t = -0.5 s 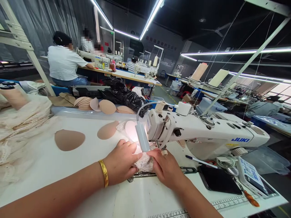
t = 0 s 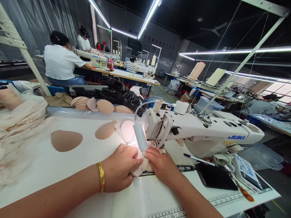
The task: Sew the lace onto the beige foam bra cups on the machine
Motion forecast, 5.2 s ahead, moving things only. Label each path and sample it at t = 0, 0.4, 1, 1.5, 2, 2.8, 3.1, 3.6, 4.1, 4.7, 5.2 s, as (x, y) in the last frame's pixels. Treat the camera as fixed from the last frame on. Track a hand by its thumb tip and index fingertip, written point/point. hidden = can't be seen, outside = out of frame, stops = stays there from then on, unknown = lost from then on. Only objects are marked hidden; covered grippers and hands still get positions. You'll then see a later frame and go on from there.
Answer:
pale lace garment piece with foam bra cups: (135, 148) (136, 148) (136, 147) (136, 147) (136, 147) (134, 144) (133, 141) (130, 133) (128, 162) (133, 141) (131, 137)
left hand: (127, 173)/(135, 169) (131, 159)/(138, 164) (128, 158)/(136, 163) (128, 157)/(133, 163) (129, 158)/(135, 164) (135, 166)/(138, 171) (132, 157)/(133, 164) (128, 140)/(133, 142) (128, 159)/(126, 164) (138, 151)/(138, 157) (129, 158)/(131, 162)
right hand: (155, 157)/(145, 157) (153, 158)/(143, 155) (154, 157)/(142, 149) (154, 151)/(150, 151) (155, 151)/(150, 151) (153, 162)/(146, 166) (153, 161)/(145, 161) (153, 160)/(143, 156) (152, 159)/(146, 159) (153, 159)/(145, 159) (152, 159)/(143, 158)

